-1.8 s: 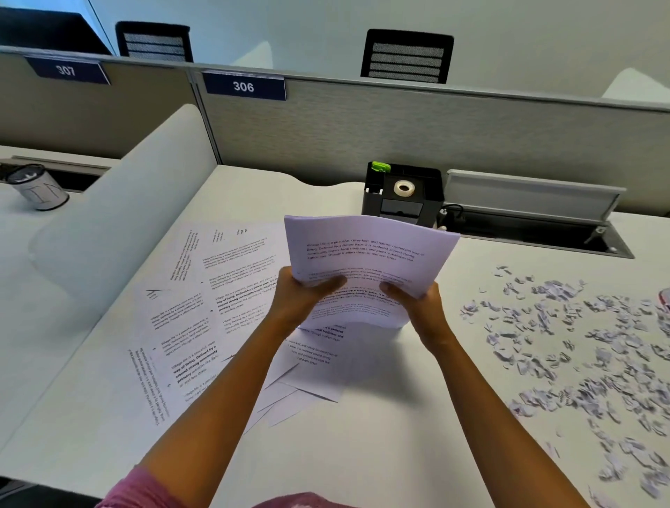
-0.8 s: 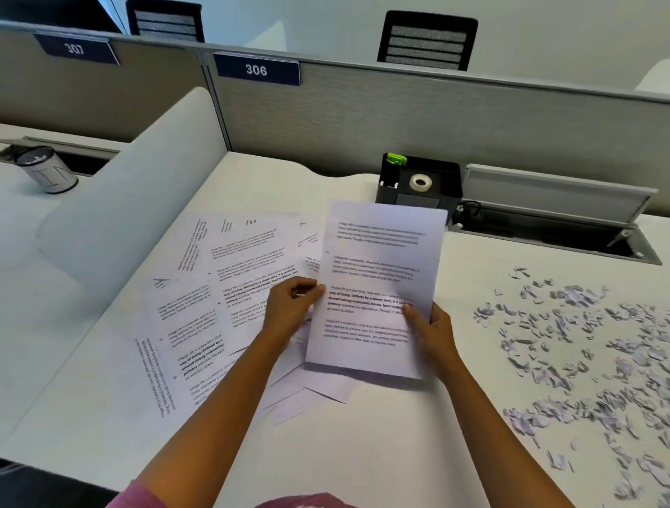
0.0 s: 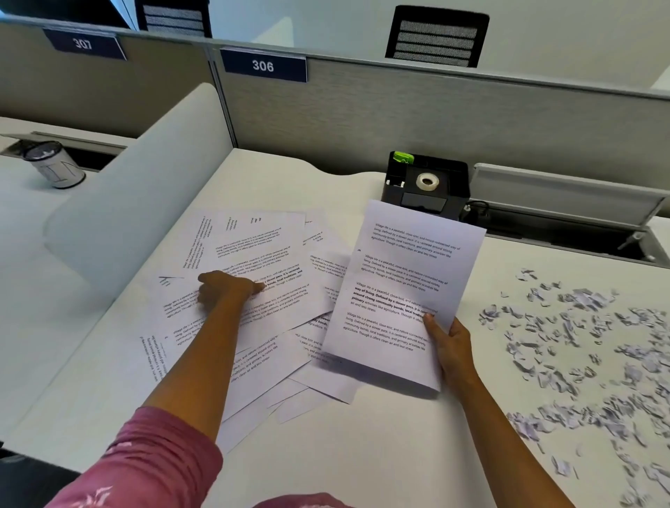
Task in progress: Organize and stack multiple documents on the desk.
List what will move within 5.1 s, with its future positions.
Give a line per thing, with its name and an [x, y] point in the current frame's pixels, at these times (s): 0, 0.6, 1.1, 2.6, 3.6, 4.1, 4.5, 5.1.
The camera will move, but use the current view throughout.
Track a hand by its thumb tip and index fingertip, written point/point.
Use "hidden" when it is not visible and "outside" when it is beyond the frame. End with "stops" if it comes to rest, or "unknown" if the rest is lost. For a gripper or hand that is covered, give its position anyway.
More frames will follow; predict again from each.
stack of printed papers: [403, 293] [401, 296] [400, 295] [434, 277] [427, 282] [413, 289] [392, 307] [421, 315]
printed paper sheets: [264, 274] [267, 277] [226, 334] [267, 312] [330, 335] [299, 283] [274, 247] [366, 325]
left hand: [263, 285]/[203, 282] [253, 286]/[202, 280] [220, 338]/[160, 343] [244, 293]/[246, 285] [308, 314]/[302, 305] [270, 268]/[264, 259] [247, 249]/[241, 242] [342, 295]/[332, 282]
right hand: [425, 316]/[425, 309] [426, 317]/[424, 309] [424, 315]/[425, 307] [441, 313]/[441, 302] [439, 312]/[437, 302] [430, 315]/[431, 305] [417, 319]/[416, 312] [427, 305]/[421, 302]

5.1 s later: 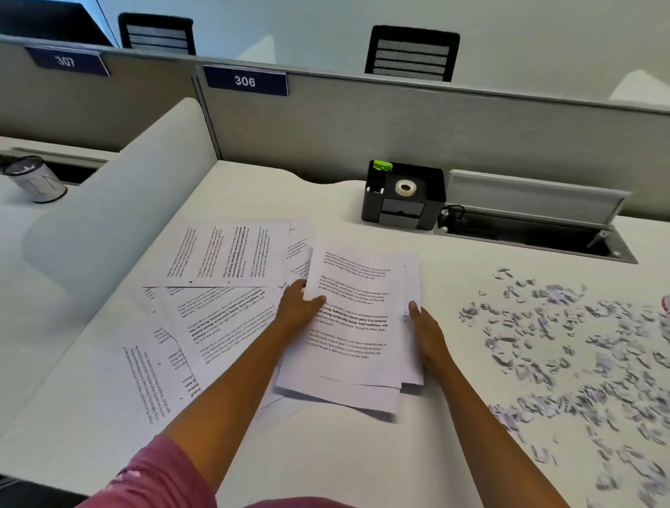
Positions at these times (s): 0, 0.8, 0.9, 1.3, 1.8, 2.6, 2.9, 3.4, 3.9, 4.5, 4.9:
stack of printed papers: [403, 314] [370, 282] [370, 258] [358, 266] [361, 255] [361, 266] [363, 264] [368, 266] [370, 282] stops
printed paper sheets: [223, 251] [223, 251] [223, 251] [223, 251] [223, 251] [223, 251] [223, 251] [223, 251] [223, 251] [229, 234] [230, 237]
left hand: [326, 297]/[316, 286] [346, 270]/[341, 262] [342, 258]/[336, 249] [331, 243]/[323, 228] [333, 240]/[324, 223] [332, 236]/[327, 231] [341, 269]/[328, 247] [337, 298]/[326, 280] [306, 268]/[288, 262] [282, 271]/[256, 259] [254, 269]/[257, 262]
right hand: [408, 304]/[403, 302] [390, 290]/[396, 277] [389, 278]/[394, 266] [381, 258]/[389, 239] [381, 252]/[393, 232] [389, 253]/[398, 236] [378, 276]/[390, 252] [376, 295]/[384, 275] [394, 298]/[391, 292] [396, 301]/[392, 297] [396, 301]/[392, 298]

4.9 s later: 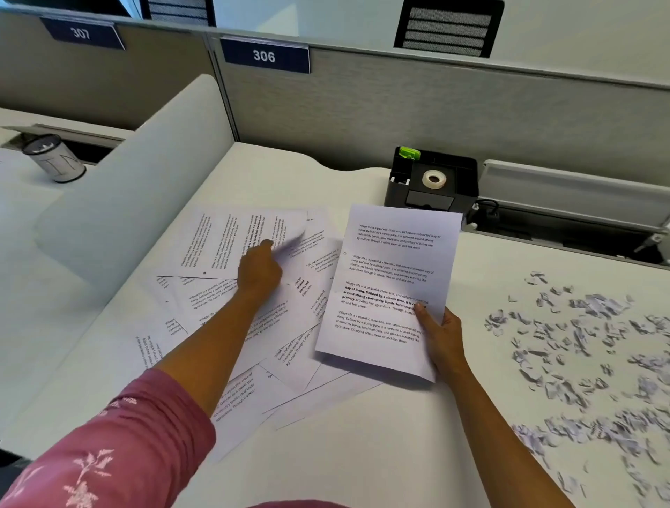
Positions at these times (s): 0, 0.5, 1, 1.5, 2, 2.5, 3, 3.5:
stack of printed papers: [389, 288] [395, 287] [393, 289] [390, 289] [389, 289] [389, 290] [403, 281] [433, 267]
printed paper sheets: [239, 241] [248, 278] [238, 308] [237, 306] [237, 303] [241, 304] [252, 299] [281, 313]
left hand: [268, 262]/[271, 254] [240, 332]/[257, 315] [207, 340]/[209, 331] [231, 332]/[176, 328] [234, 334]/[196, 325] [230, 336]/[185, 321] [242, 314]/[222, 310] [266, 329]/[247, 321]
right hand: [417, 305]/[413, 302] [420, 303]/[418, 299] [419, 305]/[416, 300] [417, 306]/[415, 301] [417, 307]/[414, 303] [416, 308]/[414, 304] [424, 303]/[424, 297] [437, 301]/[438, 295]

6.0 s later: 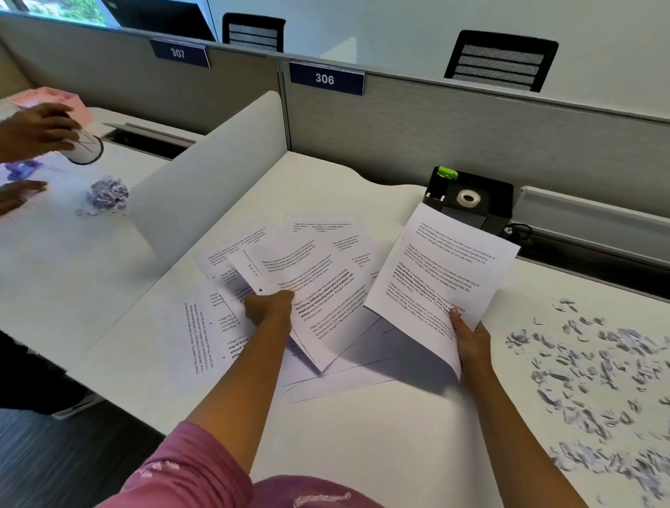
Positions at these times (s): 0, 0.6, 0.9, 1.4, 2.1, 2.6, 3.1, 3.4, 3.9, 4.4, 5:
stack of printed papers: [442, 283] [427, 290] [420, 302] [367, 302] [384, 242] [380, 247] [382, 254] [381, 258] [382, 258] [387, 263] [408, 283]
printed paper sheets: [312, 295] [284, 248] [324, 286] hidden hidden hidden hidden hidden hidden hidden hidden
left hand: [292, 294]/[267, 297] [250, 252]/[246, 245] [293, 272]/[293, 264] [342, 285]/[342, 275] [354, 242]/[347, 226] [353, 215]/[345, 200] [327, 187]/[344, 203] [360, 242]/[351, 229] [357, 258]/[349, 243] [357, 291]/[349, 272] [333, 276]/[324, 279]
right hand: [451, 310]/[450, 306] [443, 309]/[443, 304] [420, 314]/[419, 308] [429, 290]/[407, 290] [403, 262]/[414, 244] [410, 228]/[422, 216] [442, 209]/[427, 222] [400, 264]/[414, 242] [399, 279]/[411, 254] [392, 302]/[401, 276] [433, 310]/[433, 302]

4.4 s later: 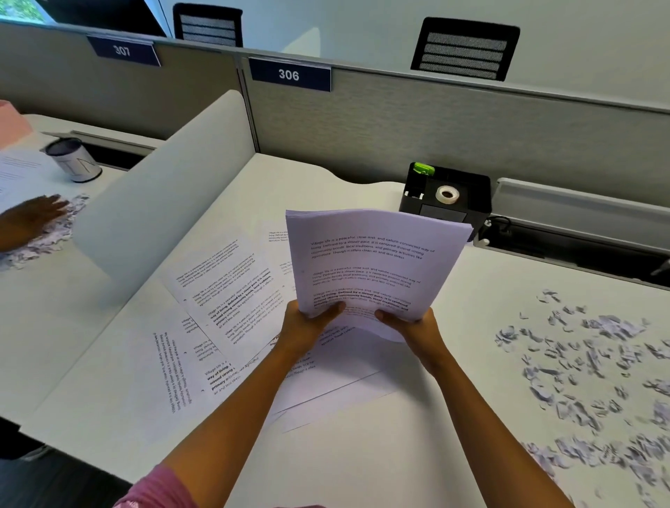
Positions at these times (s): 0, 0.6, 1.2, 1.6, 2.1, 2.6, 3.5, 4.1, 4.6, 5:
stack of printed papers: [371, 272] [394, 290] [413, 287] [410, 289] [409, 289] [407, 290] [437, 280] [430, 280] stops
printed paper sheets: hidden [304, 266] [310, 269] [311, 267] [314, 285] [254, 294] [254, 276] [318, 286] [315, 284] [327, 286]
left hand: [341, 306]/[331, 285] [314, 290]/[305, 293] [332, 308]/[275, 285] [326, 309]/[290, 293] [307, 298]/[294, 293] [222, 315]/[204, 320] [244, 278]/[218, 271] [284, 283]/[276, 274] [275, 282]/[277, 275] [299, 289]/[286, 276]
right hand: [379, 314]/[387, 285] [421, 316]/[420, 308] [433, 319]/[436, 310] [431, 319]/[432, 312] [431, 319]/[432, 312] [430, 320]/[428, 313] [443, 317]/[444, 310] stops

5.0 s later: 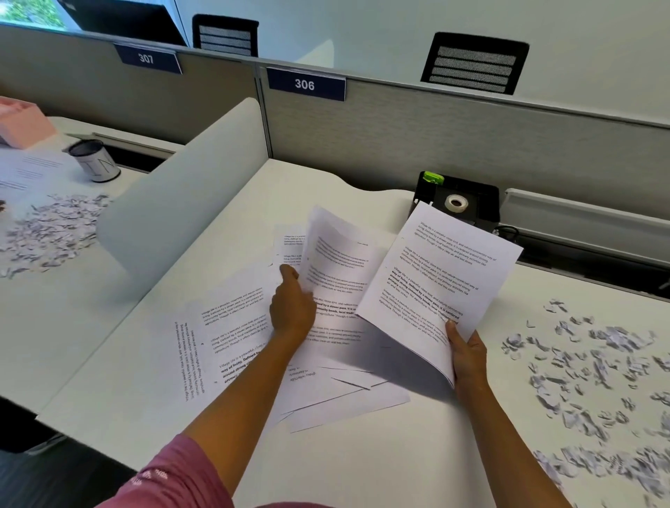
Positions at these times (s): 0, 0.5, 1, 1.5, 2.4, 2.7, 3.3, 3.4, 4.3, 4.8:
stack of printed papers: [440, 285] [434, 289] [434, 288] [394, 315] [409, 294] [396, 270] [389, 280] [387, 267] [387, 270] [392, 266]
printed paper sheets: [337, 288] [322, 290] [319, 293] [311, 320] hidden hidden hidden hidden hidden hidden
left hand: [310, 290]/[298, 277] [292, 291]/[286, 285] [304, 291]/[281, 279] [305, 323]/[314, 307] [361, 301]/[366, 282] [357, 275]/[352, 264] [367, 256]/[353, 236] [364, 241]/[352, 225] [364, 252]/[356, 238] [362, 274]/[353, 252]
right hand: [448, 321]/[450, 315] [447, 323]/[449, 317] [448, 322]/[449, 316] [422, 339]/[420, 330] [422, 320]/[436, 289] [421, 290]/[429, 274] [408, 279]/[425, 256] [409, 267]/[422, 247] [411, 267]/[423, 246] [404, 285]/[416, 260]

